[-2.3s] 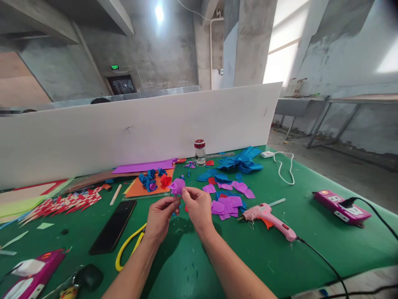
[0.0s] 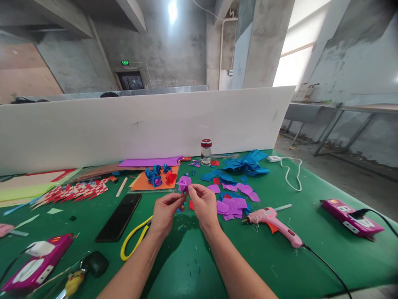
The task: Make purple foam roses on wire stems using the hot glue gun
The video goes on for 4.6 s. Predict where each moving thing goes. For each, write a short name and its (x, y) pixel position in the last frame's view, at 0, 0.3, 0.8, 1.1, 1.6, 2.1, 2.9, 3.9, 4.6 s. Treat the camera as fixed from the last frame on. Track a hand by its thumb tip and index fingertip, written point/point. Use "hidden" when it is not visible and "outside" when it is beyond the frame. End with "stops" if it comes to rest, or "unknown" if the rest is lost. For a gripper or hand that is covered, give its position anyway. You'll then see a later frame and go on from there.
purple foam rose on wire stem: (183, 184) (183, 184) (182, 185) (180, 183) (178, 184) (183, 182) (176, 187) (173, 188) (172, 189)
left hand: (187, 198)/(186, 198) (187, 198)/(186, 198) (186, 198)/(185, 198) (185, 198)/(184, 198) (183, 197)/(183, 200) (174, 194)/(176, 190) stops
right hand: (189, 186)/(184, 189) (188, 186)/(183, 189) (190, 190)/(187, 185) (181, 194)/(180, 190) (178, 196)/(179, 196) (180, 193)/(181, 195) (175, 199)/(178, 194) (174, 200)/(177, 197) (174, 200)/(176, 198)

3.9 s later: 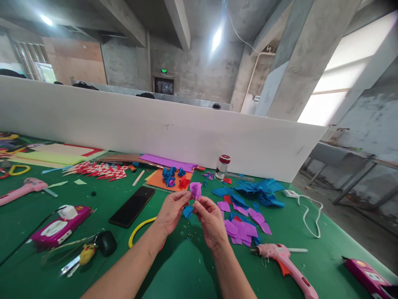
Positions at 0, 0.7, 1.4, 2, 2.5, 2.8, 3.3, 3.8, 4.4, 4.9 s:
left hand: (193, 194)/(195, 196) (194, 196)/(195, 195) (193, 196)/(194, 188) (195, 197)/(196, 195) (195, 197)/(195, 194) (197, 198)/(196, 198) (201, 201)/(200, 202) (202, 203)/(202, 203) (202, 203)/(201, 202) (201, 202)/(199, 199)
right hand: (196, 202)/(196, 201) (195, 202)/(196, 201) (195, 202)/(196, 201) (196, 202)/(196, 201) (195, 202)/(195, 201) (202, 198)/(201, 198) (199, 199)/(199, 199) (200, 199)/(198, 194) stops

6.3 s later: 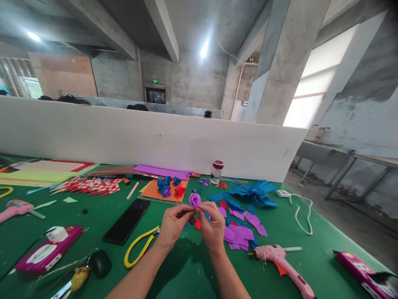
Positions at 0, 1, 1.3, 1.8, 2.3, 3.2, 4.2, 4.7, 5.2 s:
purple foam rose on wire stem: (195, 200) (194, 196) (189, 198) (188, 200) (186, 195) (193, 203) stops
pink hot glue gun: (280, 261) (280, 261) (280, 261) (280, 261) (280, 261) (272, 238) (231, 226) stops
left hand: (197, 212)/(197, 213) (193, 208)/(193, 203) (192, 207)/(191, 204) (193, 209)/(191, 206) (191, 205)/(190, 202) (196, 215)/(195, 212) stops
right hand: (198, 209)/(195, 208) (197, 206)/(195, 206) (193, 208)/(191, 210) (191, 210)/(190, 212) (244, 212)/(237, 210) (279, 252)/(273, 248) (231, 240)/(230, 229) (230, 240)/(228, 224) (231, 241)/(229, 226)

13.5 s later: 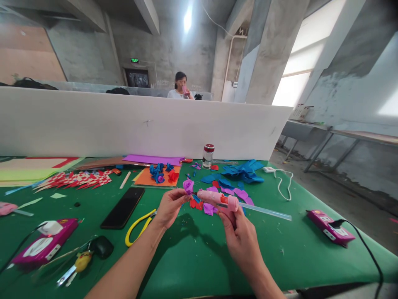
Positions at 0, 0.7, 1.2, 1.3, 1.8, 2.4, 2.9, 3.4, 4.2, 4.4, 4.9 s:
purple foam rose on wire stem: (188, 187) (188, 187) (188, 186) (188, 186) (189, 186) (187, 185) (182, 183) stops
pink hot glue gun: (223, 202) (223, 203) (228, 201) (230, 202) (248, 215) (255, 220) (259, 222) stops
right hand: (224, 214)/(221, 202) (224, 215)/(221, 203) (229, 209)/(226, 204) (231, 208)/(227, 209) (251, 218)/(249, 223) (258, 213)/(259, 210) (195, 189)/(190, 185) (192, 194)/(187, 188) (193, 195)/(187, 188) (193, 195)/(187, 188) (195, 198)/(186, 187)

